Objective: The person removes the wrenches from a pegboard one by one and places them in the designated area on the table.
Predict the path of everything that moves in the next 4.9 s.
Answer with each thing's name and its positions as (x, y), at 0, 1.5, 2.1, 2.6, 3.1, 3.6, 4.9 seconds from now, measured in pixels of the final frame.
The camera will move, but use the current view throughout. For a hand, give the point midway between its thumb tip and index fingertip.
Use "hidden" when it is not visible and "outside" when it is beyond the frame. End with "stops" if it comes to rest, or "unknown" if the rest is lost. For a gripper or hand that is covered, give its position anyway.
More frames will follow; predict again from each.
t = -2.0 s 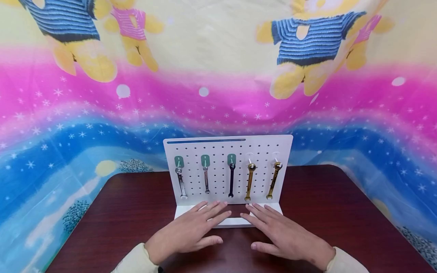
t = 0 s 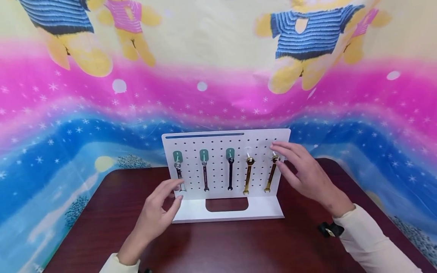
large silver wrench: (180, 177) (181, 178) (181, 180) (180, 182) (180, 187) (178, 189) (162, 202)
left hand: (185, 190) (182, 176) (183, 179) (182, 179) (181, 180) (180, 180) (164, 188)
right hand: (276, 156) (283, 132) stops

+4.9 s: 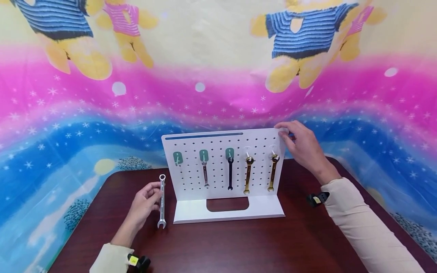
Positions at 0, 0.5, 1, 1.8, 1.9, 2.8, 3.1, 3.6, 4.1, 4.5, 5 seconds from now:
large silver wrench: (163, 202) (164, 209) (166, 212) stops
left hand: (165, 189) (167, 197) (170, 202) (171, 201) (171, 201) (173, 196) (185, 195) (206, 188) (211, 182) stops

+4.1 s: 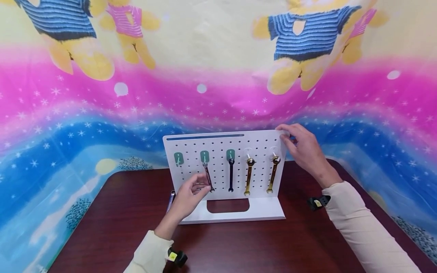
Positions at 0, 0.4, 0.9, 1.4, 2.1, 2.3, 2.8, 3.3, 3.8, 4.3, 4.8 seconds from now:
small silver wrench: (208, 177) (208, 180) (208, 182) (207, 183) (205, 184) (205, 184) (200, 183) (188, 194) (171, 200) (161, 208) (160, 211)
left hand: (212, 183) (211, 184) (211, 185) (209, 180) (209, 179) (208, 179) (203, 179) (192, 189) (174, 194) (164, 203) (165, 207)

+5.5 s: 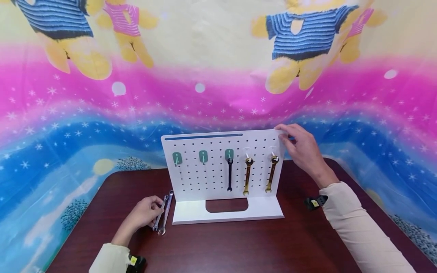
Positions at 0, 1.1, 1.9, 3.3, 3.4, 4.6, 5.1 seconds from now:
left hand: (164, 209) (165, 208) (184, 201) (234, 182) (234, 180) (236, 180) (238, 181)

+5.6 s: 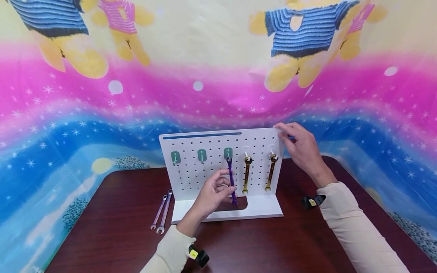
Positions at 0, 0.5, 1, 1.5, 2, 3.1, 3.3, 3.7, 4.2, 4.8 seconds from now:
purple wrench: (232, 181) (231, 182) (232, 182) (232, 184) (233, 184) (203, 189) (198, 189) (180, 197) (162, 205) (146, 212)
left hand: (236, 181) (236, 183) (237, 184) (236, 182) (237, 182) (208, 187) (204, 187) (185, 196) (166, 200) (151, 210)

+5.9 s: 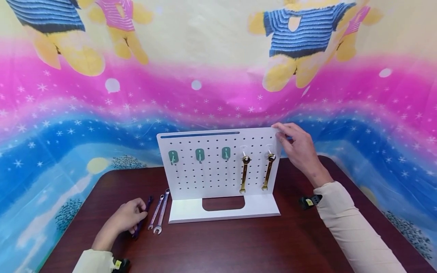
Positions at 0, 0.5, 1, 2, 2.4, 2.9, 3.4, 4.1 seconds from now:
gold wrench: (244, 175) (244, 175) (244, 175) (244, 175) (244, 175) (247, 177) (246, 180) (249, 183)
left hand: (147, 214) (148, 213) (162, 202) (238, 184) (245, 178) (250, 182) stops

